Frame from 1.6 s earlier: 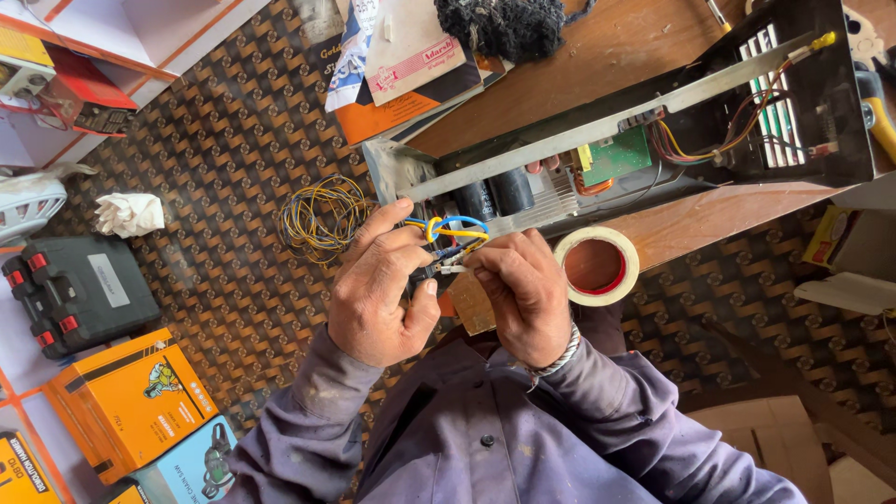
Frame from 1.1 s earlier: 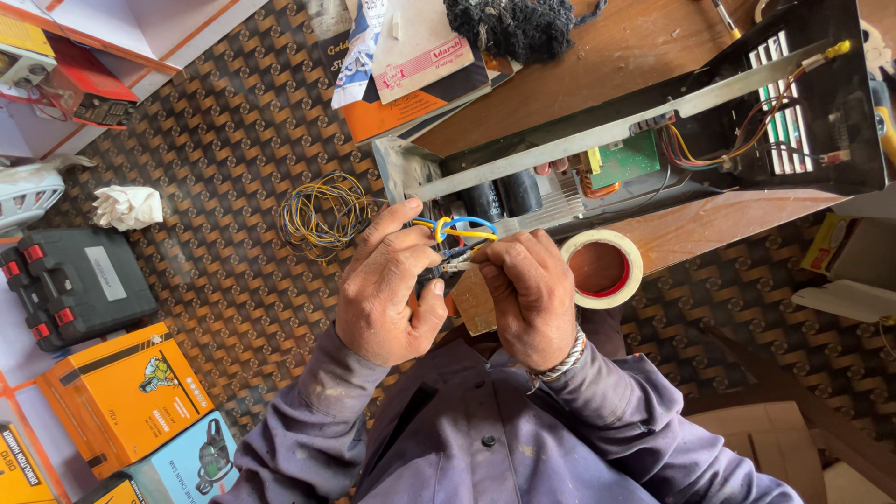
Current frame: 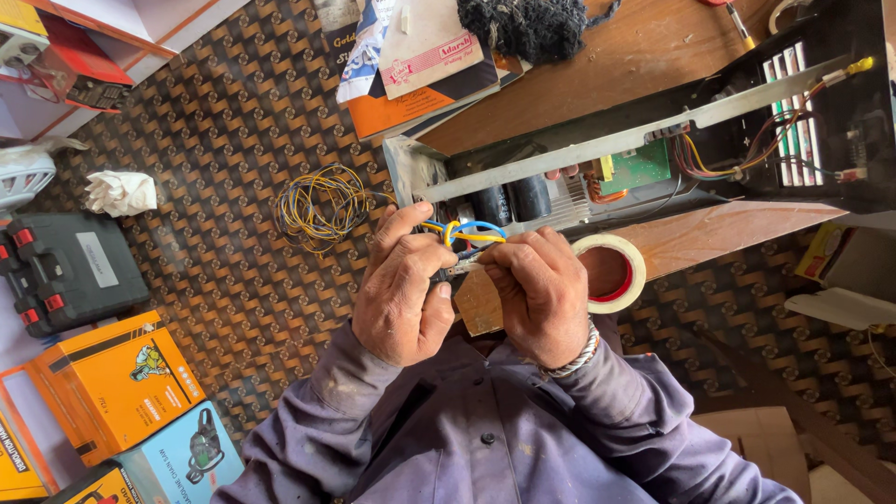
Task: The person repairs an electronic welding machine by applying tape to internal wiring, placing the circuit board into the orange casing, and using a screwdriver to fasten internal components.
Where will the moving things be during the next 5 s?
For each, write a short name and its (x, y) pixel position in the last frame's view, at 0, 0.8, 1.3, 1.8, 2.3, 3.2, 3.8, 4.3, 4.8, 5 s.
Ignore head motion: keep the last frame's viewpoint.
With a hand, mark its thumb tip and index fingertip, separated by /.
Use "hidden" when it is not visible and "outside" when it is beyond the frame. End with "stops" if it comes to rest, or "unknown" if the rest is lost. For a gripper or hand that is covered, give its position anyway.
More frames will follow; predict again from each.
open black welding machine chassis: (633, 157) (633, 157) (633, 157) (633, 157) (633, 157) (633, 157) (633, 157) (589, 214) (578, 232) (567, 218)
left hand: (439, 283)/(449, 254) (436, 284)/(447, 257) (450, 277)/(449, 256) (444, 277)/(450, 260) (464, 274)/(454, 251) (456, 266)/(460, 252) (471, 293)/(451, 235) (457, 301)/(440, 247) (471, 301)/(443, 246) (457, 285)/(426, 224)
right hand: (486, 262)/(490, 257) (480, 263)/(487, 258) (477, 266)/(481, 260) (467, 262)/(472, 260) (547, 257)/(547, 239) (507, 259)/(508, 250) (519, 295)/(521, 250) (466, 286)/(453, 250) (536, 328)/(525, 289) (541, 348)/(537, 312)

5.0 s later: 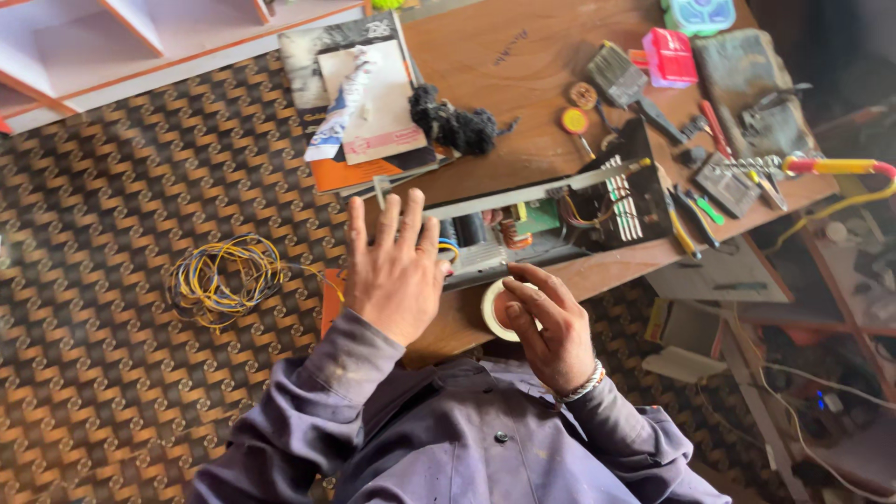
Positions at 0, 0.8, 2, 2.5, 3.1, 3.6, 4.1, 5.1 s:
open black welding machine chassis: (525, 224) (526, 225) (520, 220) (513, 231) (580, 191) stops
masking tape roll with red core: (507, 308) (505, 303) (630, 287) (740, 214) (550, 81) (549, 67) stops
red and yellow flux tin lid: (574, 120) (574, 120) (574, 120) (574, 120) (574, 120) (589, 131) (596, 99) (813, 14)
yellow flux tin base: (582, 95) (582, 95) (582, 95) (582, 95) (582, 95) (582, 95) (613, 91) (729, 73)
left hand: (449, 265)/(429, 218) (453, 259)/(426, 212) (385, 281)/(348, 248) (398, 317)/(396, 297) (377, 352)/(373, 343) (456, 379)/(447, 378) (485, 354)/(466, 351) (638, 280)/(608, 243)
right hand: (513, 302)/(510, 279) (548, 333)/(533, 313) (645, 321)/(643, 298) (718, 263)/(725, 245) (561, 117)/(551, 94) (584, 150)/(570, 131) (591, 121)/(582, 98) (756, 91)/(732, 30)

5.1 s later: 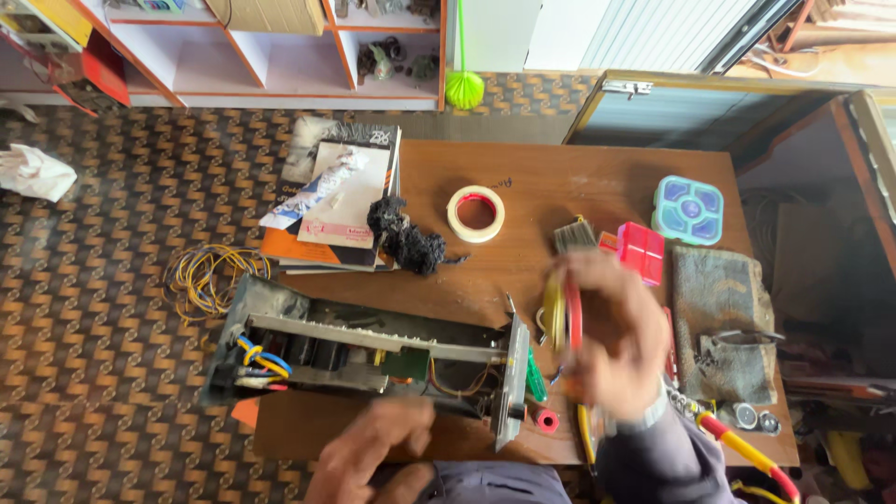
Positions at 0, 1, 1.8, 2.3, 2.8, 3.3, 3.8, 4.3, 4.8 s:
red and yellow flux tin lid: (573, 311) (549, 382) (542, 401) (533, 408) (534, 411) (503, 383) (538, 374) (527, 397) (535, 369)
yellow flux tin base: (554, 311) (492, 381) (519, 409) (514, 399) (513, 402) (515, 396) (517, 390) (519, 384) (518, 355)
left hand: (424, 464)/(418, 411) (501, 410)/(481, 332) (522, 450)/(506, 355) (526, 445)/(510, 355) (526, 447)/(514, 361) (464, 381)/(473, 350) (502, 386)/(499, 331) (499, 394)/(498, 372) (515, 382)/(506, 349)
right hand: (564, 343)/(572, 272) (542, 421)/(567, 335) (544, 429)/(554, 364) (527, 442)/(553, 379) (521, 443)/(531, 393) (504, 388)/(513, 355) (530, 399)/(547, 340) (521, 424)/(525, 378) (538, 412)/(560, 356)

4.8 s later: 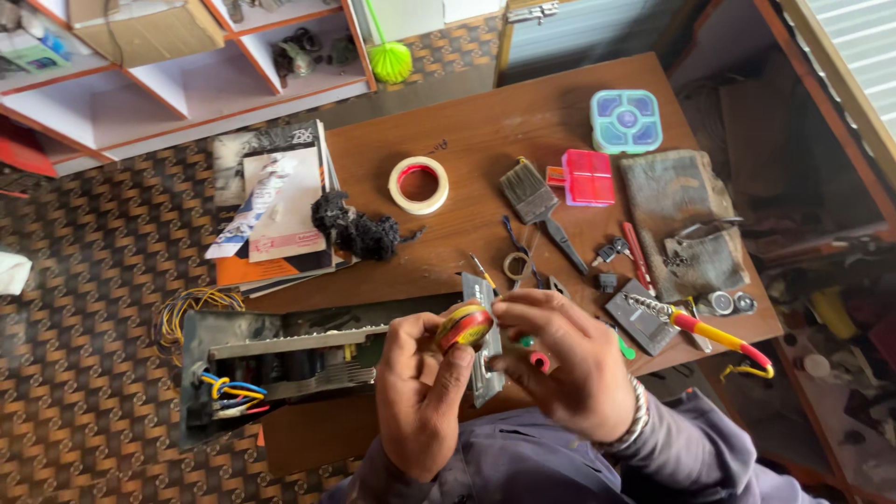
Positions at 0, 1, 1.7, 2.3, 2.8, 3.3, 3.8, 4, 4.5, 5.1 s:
red and yellow flux tin lid: (468, 328) (484, 362) (478, 373) (467, 410) (492, 409) (513, 376) (652, 199) (651, 216) (653, 208) (653, 208)
yellow flux tin base: (459, 319) (474, 355) (467, 357) (474, 365) (491, 368) hidden hidden hidden hidden hidden
left hand: (463, 346)/(450, 317) (459, 367)/(470, 319) (450, 361)/(466, 318) (466, 373)/(475, 323) (490, 371)/(495, 326) (488, 390)/(480, 337) (397, 398)/(389, 354) (387, 399)/(379, 357) (411, 404)/(404, 366) (391, 423)/(385, 391)
right hand: (490, 367)/(494, 308) (490, 401)/(492, 322) (496, 386)/(477, 317) (501, 392)/(476, 328) (500, 399)/(496, 337) (485, 397)/(489, 332) (639, 215)/(645, 187) (670, 207)/(666, 192) (627, 231)/(628, 206) (588, 247)/(589, 240)

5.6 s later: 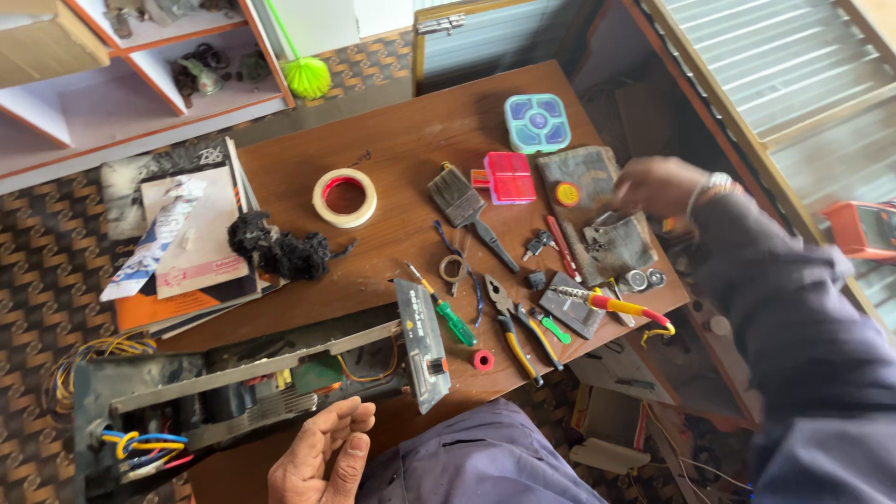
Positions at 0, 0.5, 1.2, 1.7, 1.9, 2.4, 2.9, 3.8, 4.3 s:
open black welding machine chassis: (263, 388) (263, 388) (263, 388) (263, 388) (263, 388) (263, 388) (263, 388) (263, 388) (338, 385)
red and yellow soldering iron: (616, 305) (666, 294) (721, 436) (667, 420) (633, 431) (683, 363) (673, 306) (633, 316) (633, 316)
left hand: (362, 432)/(354, 401) (430, 428)/(429, 396) (569, 372)/(578, 337) (577, 375)/(565, 358) (540, 390)/(518, 390) (416, 374)/(389, 389) (414, 460)/(398, 466) outside outside
right hand: (618, 203)/(614, 195) (659, 321)/(659, 319) (675, 435)/(659, 388) (656, 439)/(648, 399) (649, 457)/(635, 414) (689, 373)/(680, 361) (689, 314)/(687, 317) (579, 321)/(586, 312) (456, 378)/(474, 354)

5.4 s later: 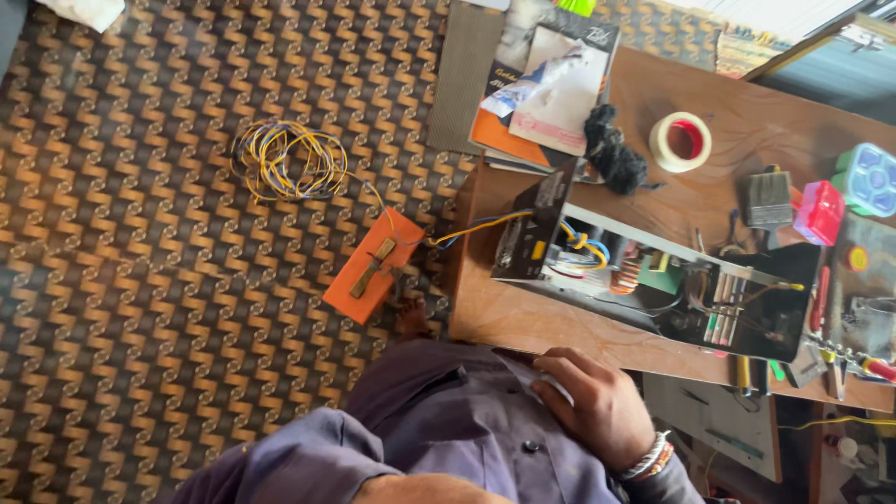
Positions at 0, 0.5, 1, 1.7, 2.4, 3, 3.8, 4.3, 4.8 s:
orange casing cover with handle: (372, 265) (372, 265) (361, 262) (314, 284) (276, 295) (654, 396) (660, 214) (733, 200) (699, 196)
right hand: (534, 386)/(539, 365) (501, 390)/(499, 371) (439, 306)/(454, 308) (426, 263)/(437, 270) (442, 375)/(483, 322) (683, 491)/(715, 481) (707, 371)/(730, 348) (734, 322)/(738, 309) (725, 315)/(732, 306)

